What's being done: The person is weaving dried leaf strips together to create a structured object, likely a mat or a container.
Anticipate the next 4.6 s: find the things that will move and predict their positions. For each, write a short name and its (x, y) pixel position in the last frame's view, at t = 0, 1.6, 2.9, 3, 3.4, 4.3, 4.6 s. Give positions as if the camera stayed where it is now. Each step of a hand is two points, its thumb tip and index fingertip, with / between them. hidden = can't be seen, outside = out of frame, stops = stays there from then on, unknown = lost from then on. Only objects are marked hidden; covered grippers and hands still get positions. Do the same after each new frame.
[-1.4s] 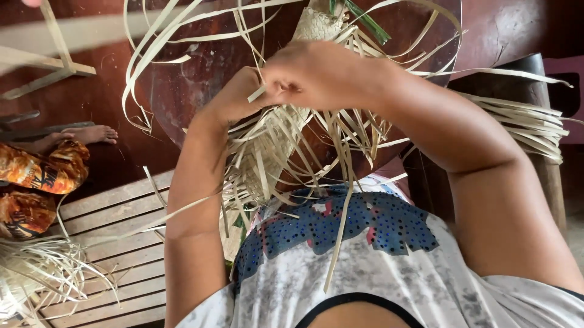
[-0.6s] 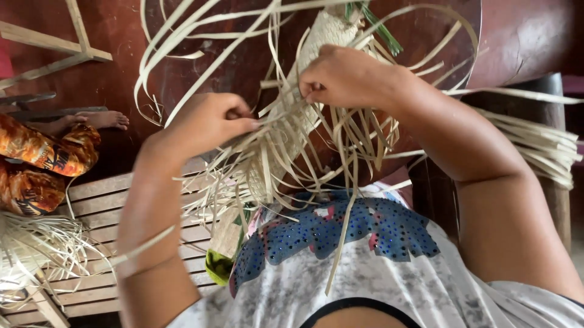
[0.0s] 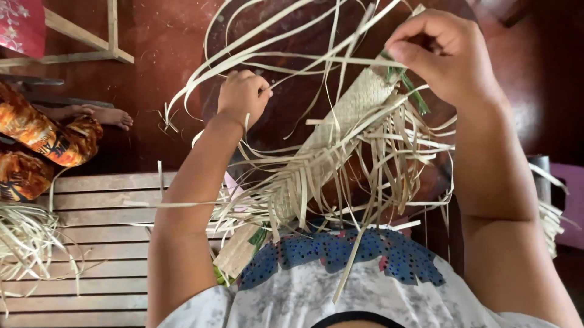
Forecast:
woven leaf piece on a wooden slat: (327, 141) (327, 141) (327, 141) (327, 141) (327, 141) (327, 141) (339, 148)
left hand: (269, 91)/(267, 92) (357, 29)/(312, 72) (340, 243)/(343, 242) (337, 238)/(341, 238) outside/(284, 13) (278, 63)/(287, 47) (355, 151)/(357, 149)
right hand: (389, 43)/(389, 46) (485, 97)/(507, 55) (457, 283)/(457, 273) (423, 240)/(436, 229) (382, 113)/(364, 107) (529, 54)/(511, 48) (524, 88)/(507, 93)

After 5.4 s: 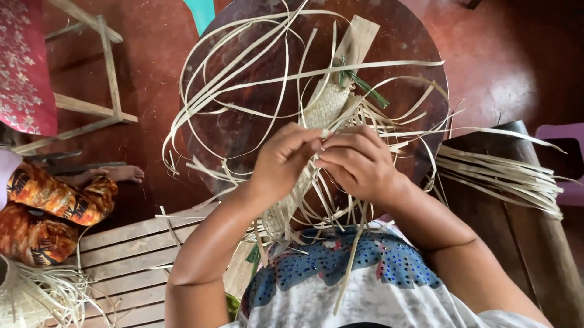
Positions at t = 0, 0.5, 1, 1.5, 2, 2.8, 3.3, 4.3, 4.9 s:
left hand: (319, 146)/(326, 136) (308, 154)/(315, 158) (308, 153)/(310, 156) (305, 157)/(304, 153) (302, 161)/(303, 155) (312, 165)/(303, 143) (305, 163)/(305, 161) (304, 132)/(301, 114) (298, 133)/(299, 130)
right hand: (320, 155)/(320, 153) (321, 166)/(318, 152) (314, 164)/(316, 152) (314, 147)/(318, 140) (311, 154)/(312, 148) (323, 147)/(317, 134) (338, 139)/(334, 126) (366, 126)/(360, 129) (459, 98)/(457, 88)

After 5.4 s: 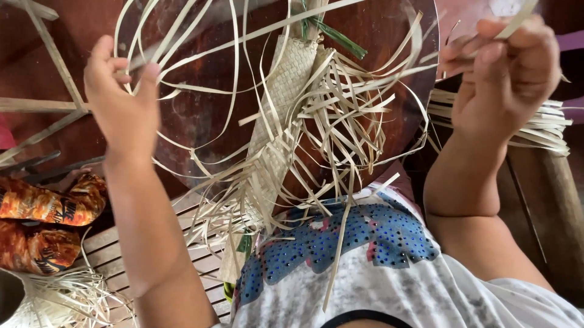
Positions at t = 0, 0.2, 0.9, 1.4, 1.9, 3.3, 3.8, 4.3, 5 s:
woven leaf piece on a wooden slat: (276, 128) (276, 128) (284, 133) (283, 132) (282, 128) (276, 135) (268, 137) (268, 137) (280, 136)
long dried leaf strip: (511, 26) (459, 37) (292, 81) (300, 72) (246, 97) hidden hidden hidden hidden
left hand: (150, 64)/(113, 43) (213, 89)/(195, 76) (280, 136)/(289, 135) (270, 131)/(289, 127) (270, 138)/(281, 123) (280, 145)/(285, 133) (152, 72)/(132, 52) (176, 82)/(202, 97) (292, 140)/(287, 143)
right hand: (490, 50)/(497, 34) (443, 60)/(440, 48) (328, 117)/(325, 107) (329, 94)/(324, 89) (303, 106)/(311, 105) unknown

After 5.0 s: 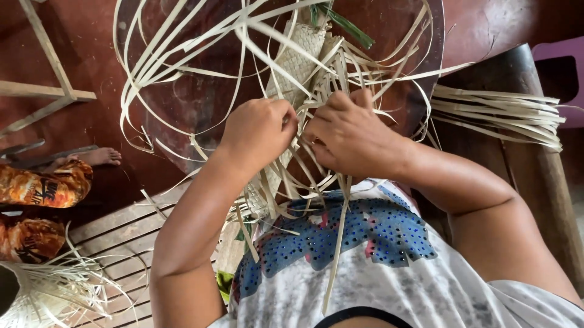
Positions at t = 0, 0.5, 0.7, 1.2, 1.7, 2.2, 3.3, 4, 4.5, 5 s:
woven leaf piece on a wooden slat: (285, 117) (286, 117) (286, 115) (282, 115) (279, 120) (274, 132) (277, 133) (278, 134) (279, 133) (283, 130)
left hand: (297, 122)/(290, 124) (299, 125)/(291, 121) (290, 118)/(290, 118) (284, 115)/(289, 121) (285, 117)/(281, 118) (273, 136)/(283, 125) (102, 130)/(95, 118) (279, 130)/(268, 123) (277, 126)/(268, 125) (272, 128)/(263, 126)
right hand: (317, 151)/(320, 144) (307, 194)/(292, 169) (323, 242)/(291, 218) (456, 257)/(425, 292) (548, 94)/(533, 90) (273, 92)/(268, 84) (287, 123)/(279, 116) (288, 120)/(290, 112) (286, 119)/(286, 114) (287, 109)/(288, 112)

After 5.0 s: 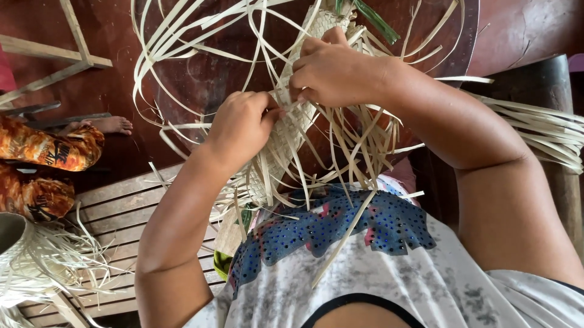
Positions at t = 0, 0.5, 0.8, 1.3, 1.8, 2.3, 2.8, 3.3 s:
left hand: (281, 117)/(272, 114) (277, 112)/(275, 121) (279, 114)/(279, 117) (272, 112)/(274, 123) (274, 113)/(277, 121) (305, 102)/(284, 115) (303, 98)/(300, 111) (307, 100)/(307, 98)
right hand: (298, 99)/(300, 102) (287, 92)/(287, 85) (272, 108)/(284, 100) (294, 80)/(296, 86) (298, 91)/(295, 85) (300, 94)/(303, 94) (307, 79)/(329, 88) (306, 120)/(330, 115)

